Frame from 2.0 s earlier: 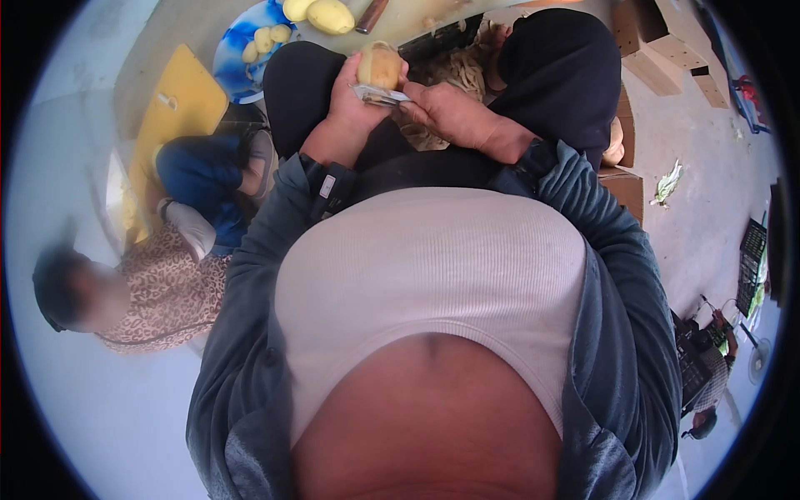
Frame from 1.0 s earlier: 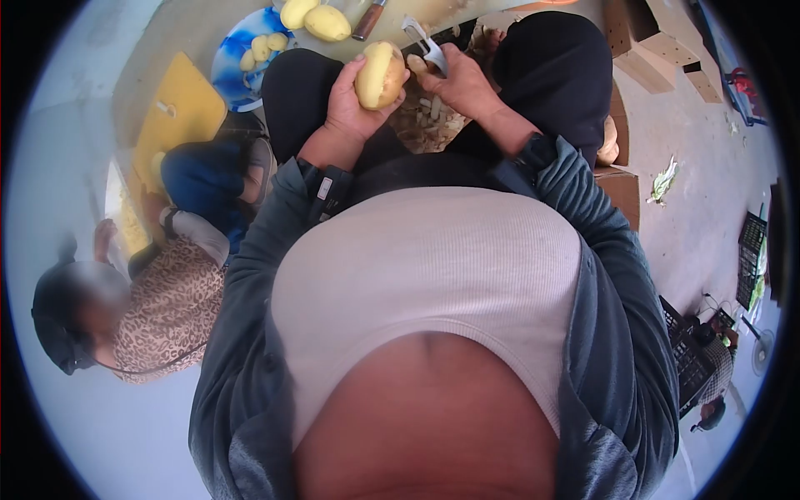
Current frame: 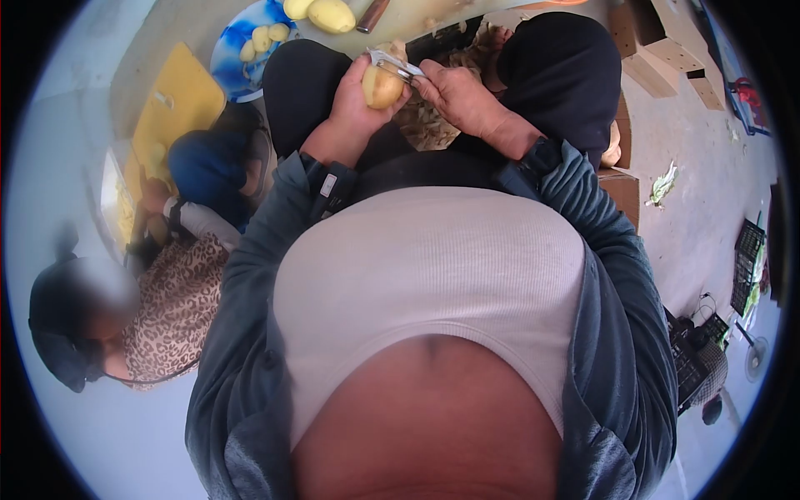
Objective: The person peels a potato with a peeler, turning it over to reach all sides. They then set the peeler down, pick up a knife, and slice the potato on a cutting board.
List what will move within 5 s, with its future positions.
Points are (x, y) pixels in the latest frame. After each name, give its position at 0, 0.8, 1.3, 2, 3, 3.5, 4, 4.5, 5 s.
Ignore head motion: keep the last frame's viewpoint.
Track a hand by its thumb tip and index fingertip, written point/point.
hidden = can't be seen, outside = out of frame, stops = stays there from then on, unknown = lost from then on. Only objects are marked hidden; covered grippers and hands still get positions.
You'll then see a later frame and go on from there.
white vegetable peeler: (410, 70) (420, 50) (439, 43) (404, 92) (439, 41) (425, 42) (418, 53) (398, 87) (430, 44)
left hand: (363, 53)/(388, 52) (360, 46)/(384, 46) (369, 47)/(395, 46) (364, 48)/(390, 47) (364, 44)/(398, 44) (374, 44)/(407, 50) (374, 48)/(402, 55) (361, 48)/(391, 50) (373, 44)/(395, 45)
right hand: (417, 81)/(428, 80) (414, 72)/(418, 74) (425, 67)/(443, 54) (414, 95)/(417, 93) (432, 57)/(445, 49) (430, 50)/(440, 56) (422, 65)/(433, 69) (407, 97)/(415, 90) (411, 72)/(424, 60)

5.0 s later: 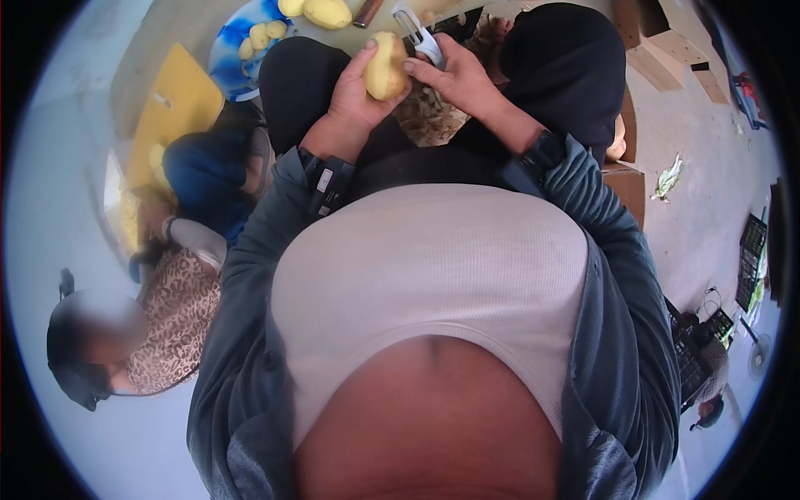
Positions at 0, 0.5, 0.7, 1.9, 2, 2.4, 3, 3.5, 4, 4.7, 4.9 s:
white vegetable peeler: (424, 41) (435, 37) (424, 36) (415, 46) (413, 47) (420, 38) (416, 44) (399, 73) (391, 98) (436, 39) (422, 40)
left hand: (364, 44)/(387, 43) (365, 37)/(391, 39) (363, 38)/(402, 43) (367, 46)/(402, 53) (368, 47)/(402, 53) (367, 46)/(404, 52) (369, 47)/(402, 53) (360, 53)/(389, 56) (349, 46)/(382, 42) (359, 43)/(396, 45) (356, 43)/(398, 46)
right hand: (403, 73)/(418, 58) (425, 60)/(438, 43) (428, 46)/(436, 44) (418, 56)/(432, 61) (417, 59)/(432, 63) (425, 50)/(437, 55) (419, 60)/(432, 63) (409, 84)/(422, 80) (406, 106)/(403, 102) (429, 60)/(446, 48) (426, 53)/(437, 49)

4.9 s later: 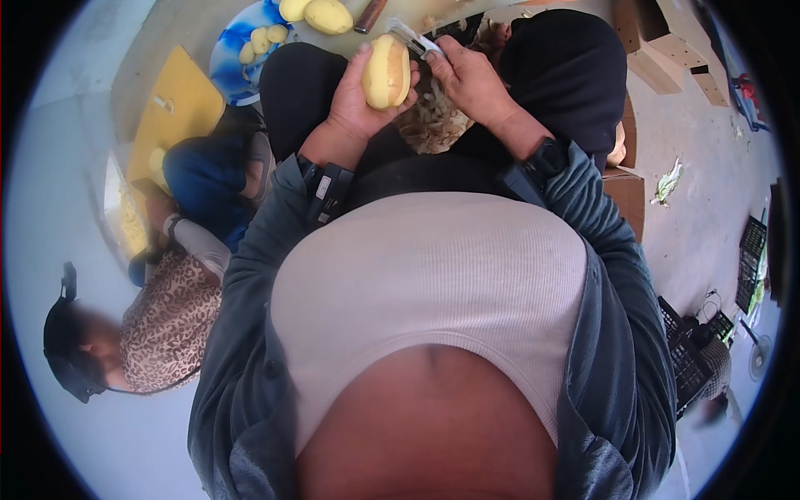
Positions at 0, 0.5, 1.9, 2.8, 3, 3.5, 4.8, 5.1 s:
large oval potato: (386, 71) (389, 81) (397, 78) (400, 79) (397, 78) (391, 66) (414, 69) (415, 86)
white vegetable peeler: (425, 45) (420, 52) (430, 48) (442, 52) (449, 45) (446, 51) stops
left hand: (361, 47)/(402, 50) (366, 51)/(407, 57) (376, 51)/(406, 52) (417, 89)/(410, 57) (418, 93)/(408, 56) (416, 78)/(387, 49) (433, 88)/(409, 46) (429, 89)/(418, 52)
right hand: (429, 58)/(440, 54) (423, 67)/(436, 67) (409, 81)/(431, 63) (447, 70)/(460, 67) (453, 63)/(465, 62) (467, 55)/(469, 47) (424, 67)/(434, 67) (425, 73)/(432, 66)

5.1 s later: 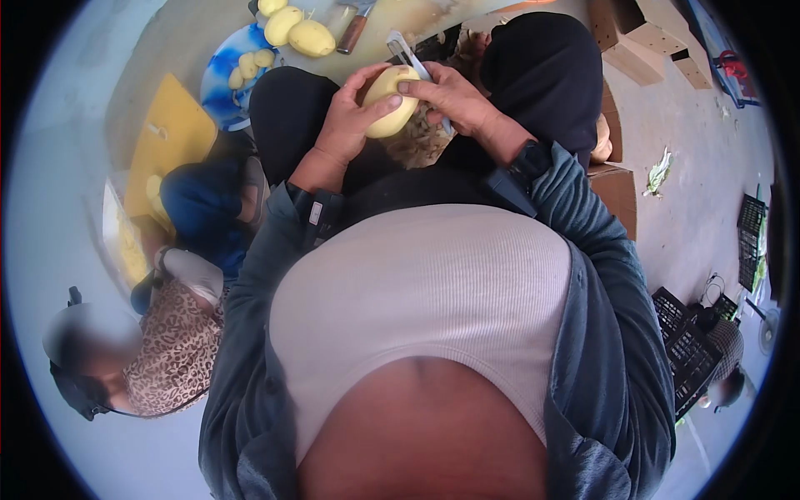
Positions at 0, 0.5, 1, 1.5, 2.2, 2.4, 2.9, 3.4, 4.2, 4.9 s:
large oval potato: (390, 101) (379, 115) (395, 98) (392, 106) (387, 93) (385, 93) (394, 103) (393, 114) (385, 98) (384, 99)
white vegetable peeler: (416, 65) (423, 71) (426, 65) (426, 65) (428, 66) (423, 70) (434, 74) (420, 82) (400, 96) (399, 100)
left hand: (402, 103)/(391, 67) (399, 118)/(386, 88) (417, 118)/(400, 79) (411, 109)/(392, 77) (415, 113)/(390, 75) (410, 107)/(384, 76) (410, 116)/(388, 80) (406, 114)/(399, 88) (407, 112)/(387, 82) (402, 117)/(378, 90)
right hand: (397, 88)/(406, 79) (422, 92)/(426, 83) (433, 81)/(445, 79) (435, 78)/(442, 74) (437, 82)/(449, 79) (427, 86)/(438, 81) (437, 88)/(448, 87) (398, 98)/(417, 96) (416, 105)/(426, 99) (412, 109)/(426, 103)

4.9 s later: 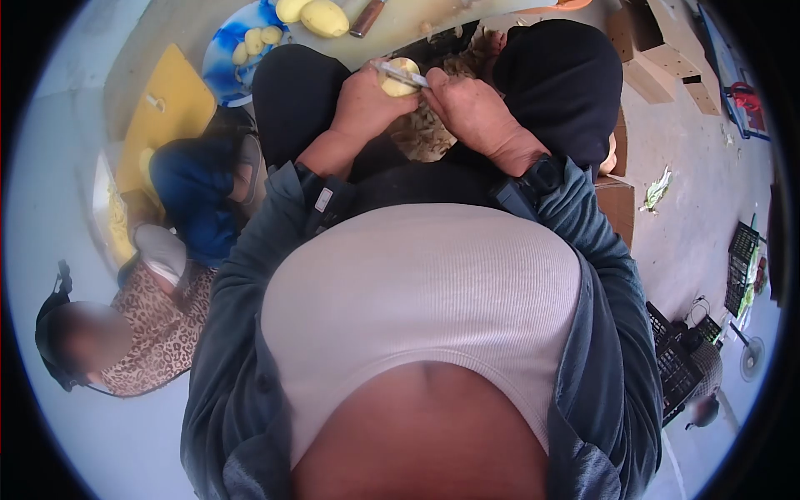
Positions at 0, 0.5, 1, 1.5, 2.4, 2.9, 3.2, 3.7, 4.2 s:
large oval potato: (400, 79) (398, 76) (396, 82) (392, 85) (380, 78) (395, 82) (387, 80) (399, 89) (404, 101)
white vegetable peeler: (416, 80) (436, 59) (433, 58) (421, 55) (407, 84) (431, 49) (445, 49) (445, 44) (438, 48)
left hand: (417, 98)/(395, 70) (419, 95)/(390, 60) (383, 54)/(403, 57) (374, 52)/(409, 59) (359, 54)/(389, 57) (382, 53)/(402, 55) (369, 53)/(399, 53) (389, 54)/(427, 67) (397, 63)/(433, 79)
right hand: (430, 90)/(443, 87) (436, 74)/(448, 74) (417, 65)/(423, 75) (425, 65)/(436, 70) (416, 102)/(418, 104) (411, 79)/(431, 66) (431, 73)/(442, 55) (427, 57)/(428, 57) (425, 57)/(426, 61)

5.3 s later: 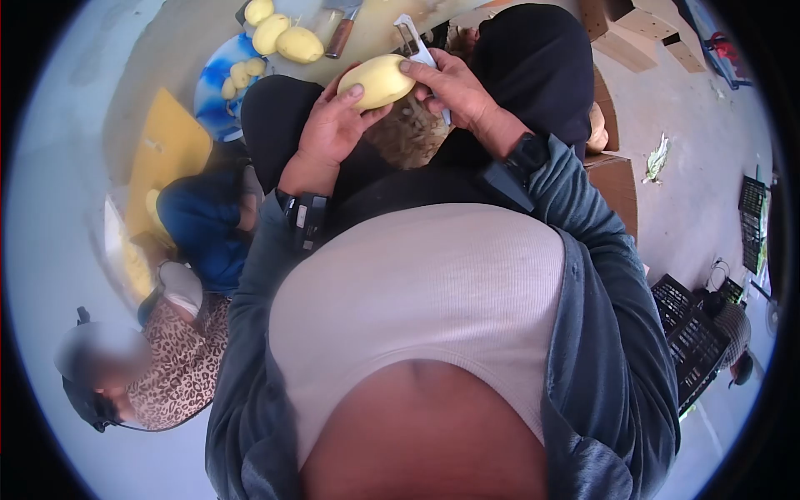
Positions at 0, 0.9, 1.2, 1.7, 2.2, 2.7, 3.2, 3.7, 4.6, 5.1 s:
large oval potato: (376, 82) (370, 89) (373, 92) (363, 94) (364, 100) (362, 100) (356, 98) stops
white vegetable peeler: (420, 54) (395, 84) (410, 67) (396, 67) (416, 55) (389, 75) (409, 55) (380, 105) (406, 60) (390, 75)
left hand: (358, 87)/(368, 68) (397, 103)/(364, 72) (401, 108)/(371, 70) (391, 101)/(366, 72) (369, 93)/(381, 75) (363, 89)/(383, 75) (344, 80)/(378, 76) (324, 67)/(364, 69) (325, 72)/(364, 70) (324, 75)/(356, 68)
right hand: (401, 65)/(405, 69) (405, 93)/(412, 86) (422, 78)/(431, 74) (405, 79)/(409, 78) (420, 66)/(428, 64) (399, 87)/(411, 85) (412, 69)/(423, 69) (399, 111)/(399, 97) (394, 85)/(403, 82) (377, 93)/(387, 81)

